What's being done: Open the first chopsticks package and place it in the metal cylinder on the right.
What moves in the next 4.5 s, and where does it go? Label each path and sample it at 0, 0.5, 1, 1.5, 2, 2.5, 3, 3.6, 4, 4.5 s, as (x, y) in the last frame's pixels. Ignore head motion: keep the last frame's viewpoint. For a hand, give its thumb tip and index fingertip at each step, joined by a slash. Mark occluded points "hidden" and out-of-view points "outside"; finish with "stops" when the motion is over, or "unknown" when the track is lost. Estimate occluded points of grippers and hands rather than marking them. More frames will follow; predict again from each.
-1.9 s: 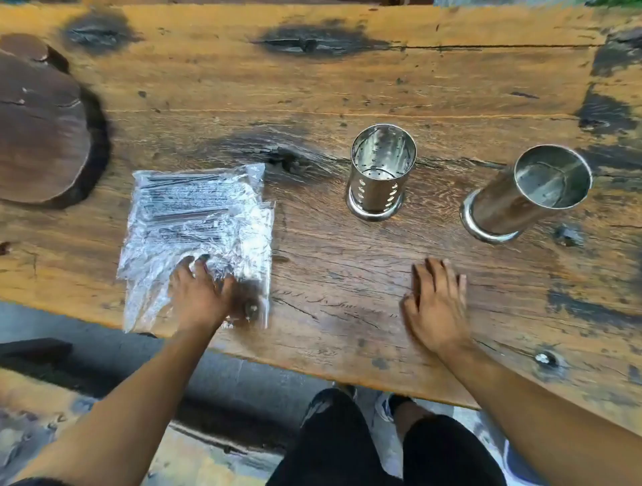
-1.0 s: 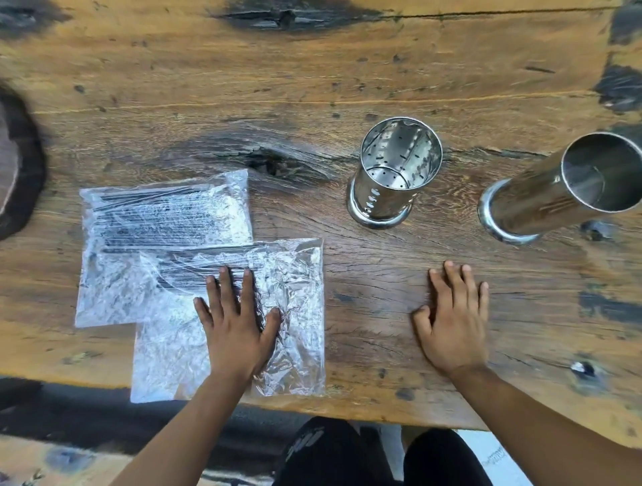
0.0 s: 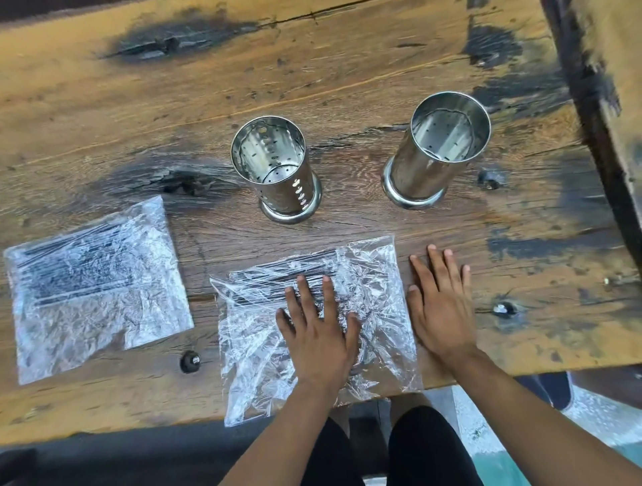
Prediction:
left hand: (348, 313)/(321, 279) (325, 309)/(302, 270) (325, 309)/(302, 269) (325, 308)/(303, 270) (337, 291)/(316, 256) (356, 294)/(341, 253) stops
right hand: (419, 286)/(418, 257) (358, 298)/(380, 299) (374, 293)/(391, 296) (381, 289)/(403, 299) (379, 257)/(394, 265) (395, 252)/(408, 255) (394, 250)/(408, 251) (410, 254)/(413, 253) (422, 240)/(425, 257) (411, 294)/(425, 311)

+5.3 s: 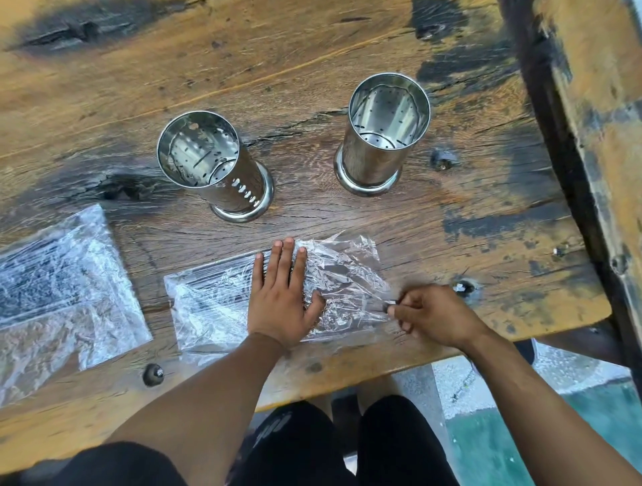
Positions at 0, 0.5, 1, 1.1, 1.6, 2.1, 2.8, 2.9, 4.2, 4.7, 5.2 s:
clear plastic bag: (281, 306) (281, 311) (285, 321) (283, 321) (281, 326) (274, 331) (272, 325) (271, 326) (267, 329) stops
bundle of wrapped dark chopsticks: (237, 286) (235, 284) (234, 284) (235, 284) (251, 279) (251, 279) (251, 279) (251, 279) (249, 286) (251, 286) (255, 285)
left hand: (314, 290)/(296, 249) (314, 290)/(297, 249) (317, 288)/(297, 248) (315, 287)/(298, 246) (250, 278)/(263, 239) (251, 304)/(210, 261) (242, 299)/(209, 262) (241, 299)/(208, 261) (238, 300)/(215, 267) stops
right hand: (386, 307)/(403, 324) (385, 339)/(411, 353) (392, 287)/(384, 288) (368, 288)/(358, 279) (344, 294)/(342, 283) (306, 302)/(296, 283) (279, 305)/(273, 261) (281, 305)/(272, 262) (283, 297)/(267, 280) (289, 294)/(270, 281) (290, 292)/(278, 282)

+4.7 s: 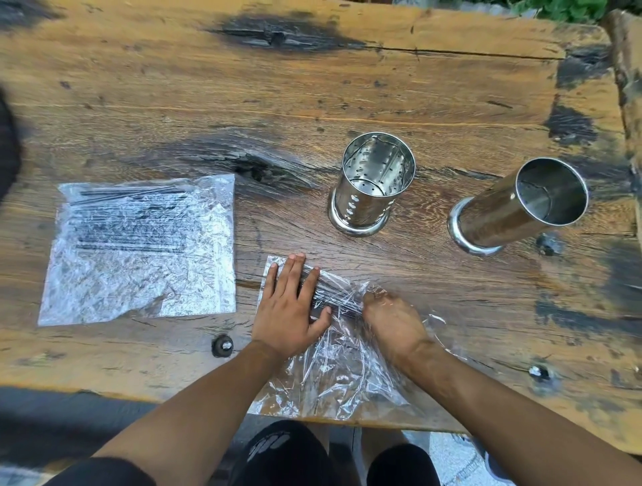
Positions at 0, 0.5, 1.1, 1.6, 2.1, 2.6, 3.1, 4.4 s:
clear plastic bag: (346, 343) (344, 341) (357, 342) (359, 345) (358, 343) (370, 347) (385, 342) (384, 342)
bundle of wrapped dark chopsticks: (326, 296) (327, 296) (359, 296) (377, 304) (366, 300) (486, 305) outside (537, 178)
left hand: (328, 304)/(313, 266) (327, 304)/(312, 267) (331, 303)/(312, 258) (336, 309)/(338, 269) (336, 310)/(335, 271) (340, 308)/(335, 266) (343, 309)/(337, 266) (347, 310)/(342, 267)
right hand: (384, 317)/(365, 298) (381, 315)/(369, 301) (405, 320)/(402, 304) (408, 325)/(406, 314) (380, 310)/(379, 289) (469, 289)/(483, 314) outside (542, 182)/(597, 177)

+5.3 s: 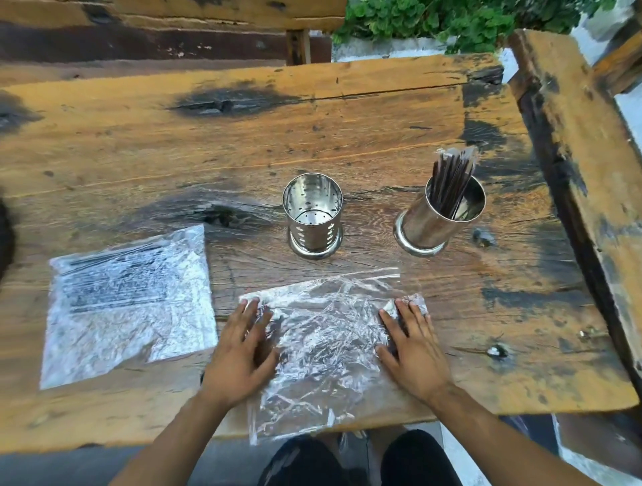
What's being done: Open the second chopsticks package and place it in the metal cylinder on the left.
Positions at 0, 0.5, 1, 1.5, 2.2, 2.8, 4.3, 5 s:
clear plastic bag: (331, 349) (300, 367) (148, 378) (67, 215) (153, 186) (153, 197) stops
clear plastic bag: (130, 303) (130, 303) (130, 303) (127, 304) (210, 326) (293, 354) (299, 356) (293, 354)
bundle of wrapped dark chopsticks: (115, 281) (115, 281) (115, 281) (111, 273) (195, 299) (280, 321) (279, 330) (277, 329)
left hand: (278, 346)/(270, 310) (291, 416)/(286, 379) (129, 427)/(124, 410) (46, 266)/(49, 257) (135, 225)/(123, 205) (279, 377)/(277, 333) (298, 360)/(279, 314) (298, 359)/(280, 314)
right hand: (378, 343)/(384, 306) (352, 340)/(353, 312) (265, 312)/(263, 295) (134, 314)/(122, 281) (225, 350)/(217, 318) (308, 377)/(299, 343) (357, 336)/(362, 328) (388, 313)/(394, 320)

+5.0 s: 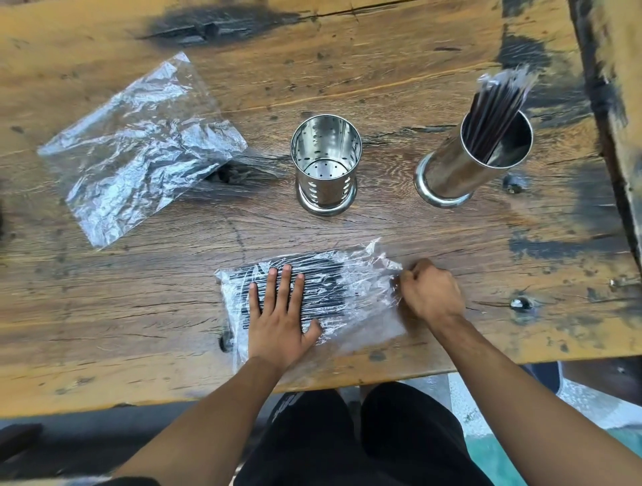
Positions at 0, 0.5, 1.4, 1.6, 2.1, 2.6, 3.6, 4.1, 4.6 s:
clear plastic bag: (311, 315) (314, 318) (314, 319) (313, 319) (313, 316) (311, 316) (306, 326) (292, 324) (291, 323)
left hand: (315, 319)/(294, 275) (316, 319)/(294, 274) (315, 318)/(295, 274) (315, 318)/(294, 275) (315, 319)/(294, 275) (316, 322)/(293, 277) (303, 316)/(274, 268) stops
right hand: (410, 271)/(415, 277) (403, 284)/(408, 281) (406, 296)/(412, 306) (393, 311)/(410, 330) (415, 316)/(426, 338) (411, 306)/(409, 302) (334, 320)/(330, 266) (321, 314)/(316, 263) (334, 298)/(323, 280)

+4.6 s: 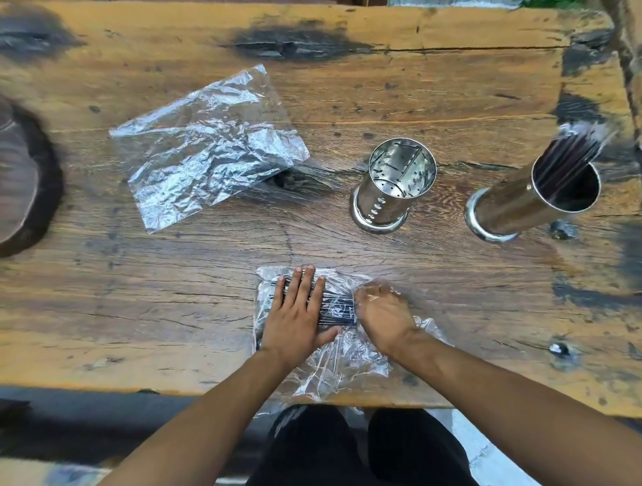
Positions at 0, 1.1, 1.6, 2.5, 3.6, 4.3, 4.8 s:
clear plastic bag: (336, 333) (337, 339) (343, 342) (269, 311) stops
bundle of wrapped dark chopsticks: (333, 306) (363, 313) (356, 313) (471, 193) (445, 145) (420, 155) (414, 166)
left hand: (342, 325)/(318, 273) (333, 324)/(307, 277) (333, 324)/(309, 277) (264, 311)/(235, 280) (275, 330)/(253, 283) stops
right hand: (376, 315)/(365, 295) (400, 330)/(392, 301) (385, 324)/(378, 304) (495, 217)/(496, 202) (459, 148)/(464, 141) (418, 173)/(424, 155) (459, 149)/(449, 146)

